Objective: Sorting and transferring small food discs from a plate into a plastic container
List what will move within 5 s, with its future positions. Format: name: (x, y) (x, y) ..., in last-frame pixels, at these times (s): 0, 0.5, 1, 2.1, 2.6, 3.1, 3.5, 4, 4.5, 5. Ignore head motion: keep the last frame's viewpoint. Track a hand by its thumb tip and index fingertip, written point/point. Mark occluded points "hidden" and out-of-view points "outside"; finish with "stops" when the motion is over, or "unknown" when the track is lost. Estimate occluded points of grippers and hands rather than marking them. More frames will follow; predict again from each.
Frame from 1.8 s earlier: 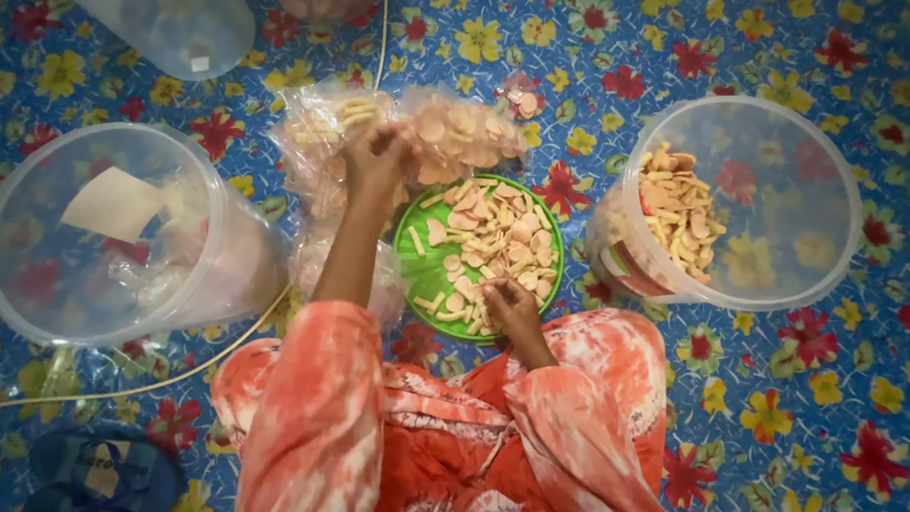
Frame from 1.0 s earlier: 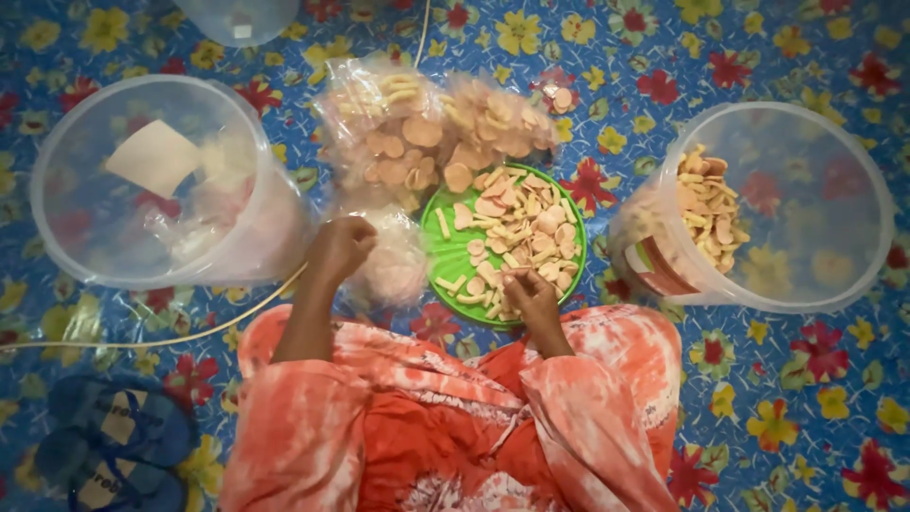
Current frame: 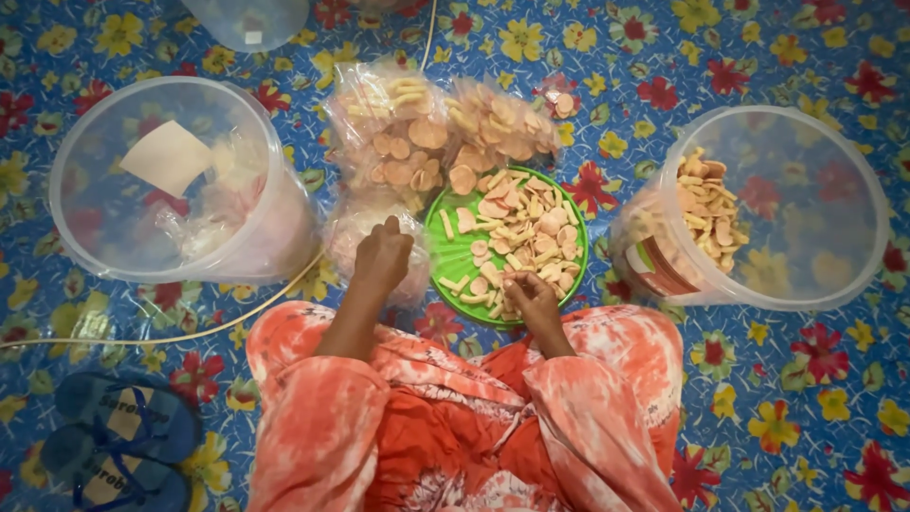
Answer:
small clear plastic bag: hidden hidden (415, 270) (427, 288) (457, 285) (494, 287) (495, 291) (493, 291) (488, 289) (486, 285)
left hand: (398, 253)/(403, 252) (400, 253)/(402, 253) (398, 258)/(404, 258) (405, 305)/(413, 287) (437, 283)/(440, 274) (501, 300)/(489, 289) (495, 287)/(486, 288) (491, 281)/(483, 283) (495, 287)/(489, 272) (465, 268)/(475, 243)
right hand: (507, 281)/(506, 276) (499, 285)/(499, 277) (437, 273)/(442, 254) (484, 283)/(484, 278) (510, 282)/(511, 271) (505, 285)/(506, 284) (503, 285)/(510, 282) (508, 289)/(500, 289) (507, 297)/(499, 291) (517, 295)/(513, 293)

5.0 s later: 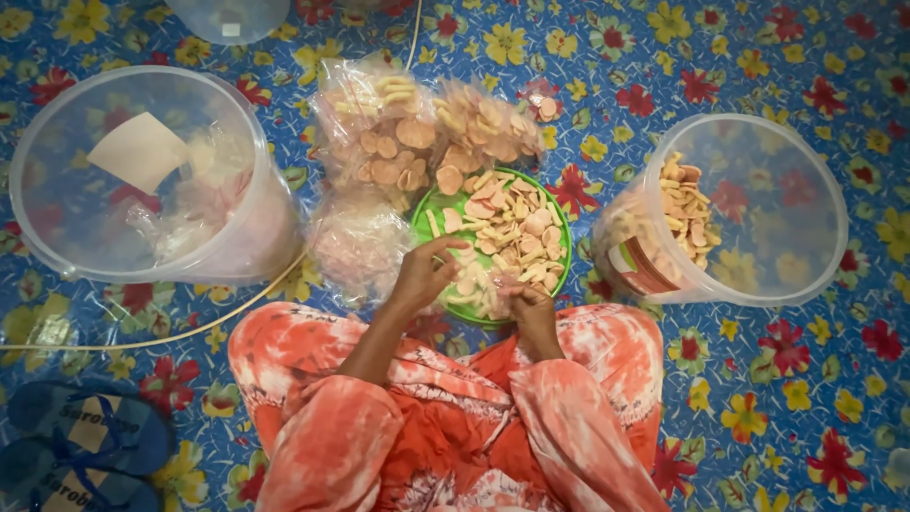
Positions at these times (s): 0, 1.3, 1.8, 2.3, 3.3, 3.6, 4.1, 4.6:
left hand: (456, 267)/(466, 242) (471, 268)/(472, 249) (466, 263)/(469, 246) (469, 271)/(475, 254) (481, 291)/(487, 269) (481, 292)/(487, 270) (488, 289)/(492, 268) (490, 279)/(494, 254)
right hand: (505, 295)/(502, 292) (501, 313)/(519, 279) (531, 281)/(525, 264) (519, 285)/(523, 272) (498, 287)/(504, 276) (502, 288)/(506, 283) (495, 291)/(507, 278) (511, 284)/(522, 277)

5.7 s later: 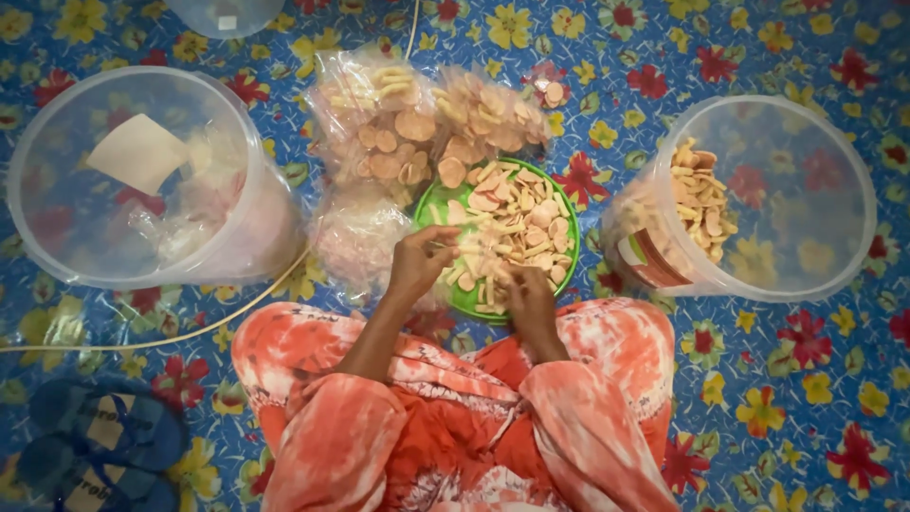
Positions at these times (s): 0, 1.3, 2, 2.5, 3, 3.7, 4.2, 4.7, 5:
small clear plastic bag: (476, 260) (492, 272) (496, 273) (477, 254) (479, 250) (485, 265) (493, 272) (494, 270) (489, 266)
left hand: (459, 251)/(458, 229) (476, 278)/(488, 242) (478, 276)/(482, 238) (457, 247)/(451, 215) (464, 251)/(460, 217) (468, 266)/(472, 234) (479, 277)/(482, 242) (476, 276)/(482, 240) (464, 276)/(468, 233)
right hand: (505, 282)/(508, 275) (517, 268)/(520, 257) (517, 273)/(521, 271) (525, 270)/(530, 265) (488, 297)/(496, 288) (506, 273)/(508, 260) (508, 276)/(509, 271) (511, 275)/(515, 269) (520, 270)/(520, 265)

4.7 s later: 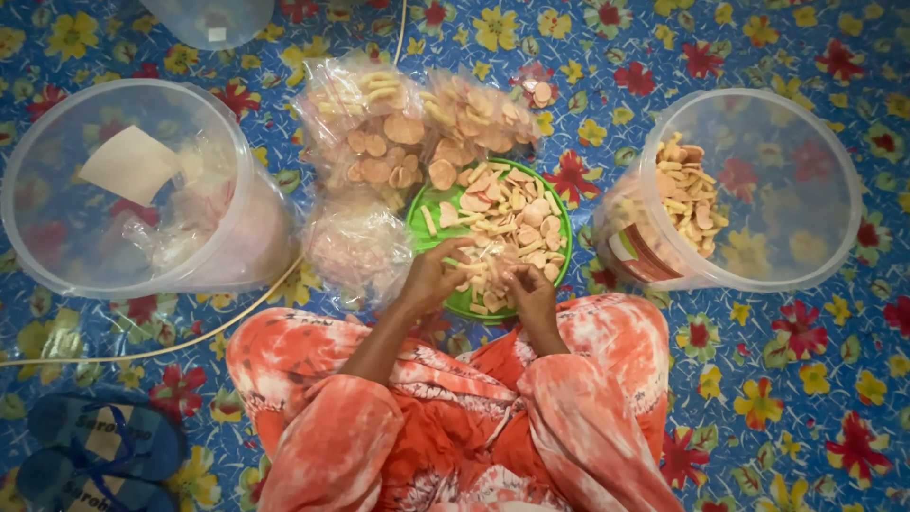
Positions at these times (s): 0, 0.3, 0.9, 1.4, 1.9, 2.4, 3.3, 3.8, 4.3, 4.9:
small clear plastic bag: (486, 270) (482, 267) (467, 286) (478, 285) (477, 286) (479, 285) (457, 123) stops
small clear plastic bag: hidden hidden hidden hidden hidden hidden hidden (399, 277) (409, 307) (443, 303)
left hand: (468, 277)/(473, 241) (456, 278)/(460, 235) (478, 276)/(477, 262) (472, 270)/(472, 259) (469, 273)/(466, 266) (465, 274)/(463, 266) (443, 138)/(419, 111) (391, 247)/(393, 238) (395, 286)/(393, 276) (426, 293)/(422, 291)
right hand: (504, 275)/(507, 269) (512, 269)/(513, 265) (483, 282)/(482, 280) (493, 280)/(502, 264) (492, 283)/(506, 263) (501, 276)/(512, 260) (515, 261)/(518, 254) (510, 269)/(515, 261) (508, 277)/(512, 268) (480, 296)/(480, 286)

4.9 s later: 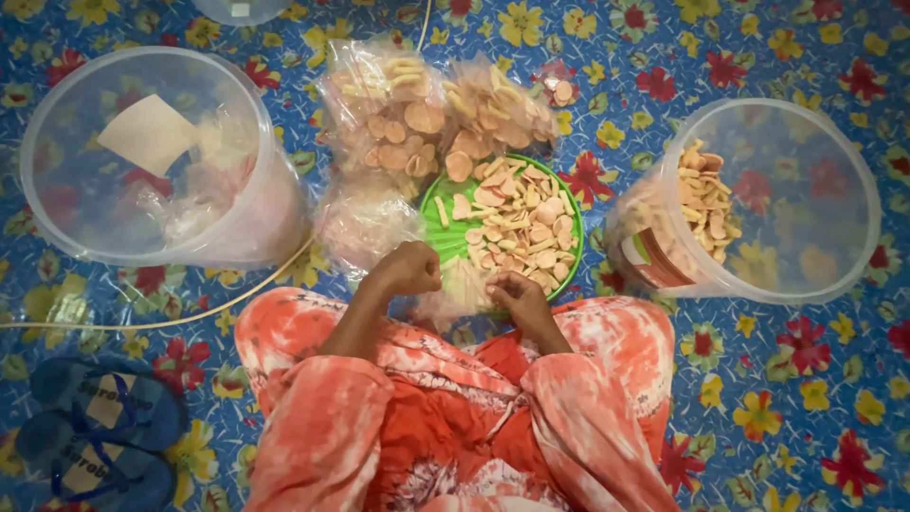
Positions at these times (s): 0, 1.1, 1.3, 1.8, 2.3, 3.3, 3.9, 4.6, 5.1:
small clear plastic bag: (452, 294) (455, 311) (455, 313) (448, 296) (458, 292) (477, 278) (466, 294) (481, 277) (476, 275)
left hand: (436, 283)/(432, 280) (459, 301)/(452, 291) (464, 296)/(456, 295) (443, 268)/(446, 264) (443, 246)/(439, 240) (466, 268)/(473, 254) (468, 277)/(468, 272) (399, 234)/(396, 230) (471, 256)/(476, 249)
right hand: (489, 290)/(489, 280) (472, 302)/(477, 292) (473, 305)/(475, 298) (480, 292)/(479, 288) (481, 287)/(482, 284) (497, 276)/(500, 267) (492, 280)/(491, 283) (503, 274)/(500, 276) (490, 279)/(487, 275)

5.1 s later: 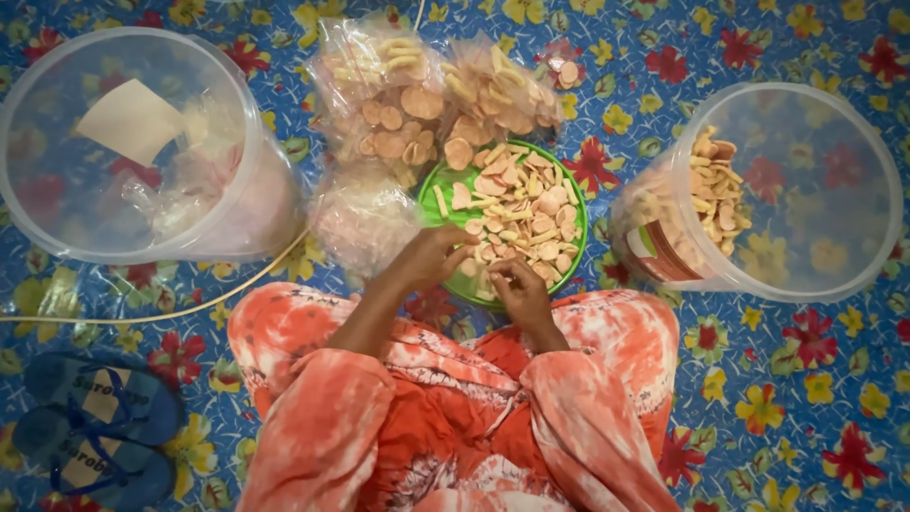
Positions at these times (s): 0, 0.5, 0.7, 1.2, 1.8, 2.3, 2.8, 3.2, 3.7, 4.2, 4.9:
small clear plastic bag: (478, 270) (476, 280) (475, 266) (511, 261) (494, 275) (489, 281) (490, 283) (488, 279) (483, 277) (489, 272) (490, 258)
left hand: (472, 251)/(478, 244) (476, 280)/(473, 280) (459, 261)/(456, 259) (374, 205)/(371, 201) (492, 276)/(490, 273) (492, 277)/(482, 282) (493, 280)/(489, 282) (483, 278)/(473, 278) (476, 277)/(482, 259) (487, 285)/(494, 251) (472, 255)/(473, 241)
right hand: (492, 275)/(489, 270) (488, 281)/(488, 276) (494, 273)/(495, 271) (517, 261)/(519, 249) (498, 273)/(499, 271) (491, 281)/(493, 278) (489, 283)/(491, 280) (494, 280)/(496, 277) (501, 279)/(495, 279) (499, 285)/(494, 280) (530, 268)/(529, 252)

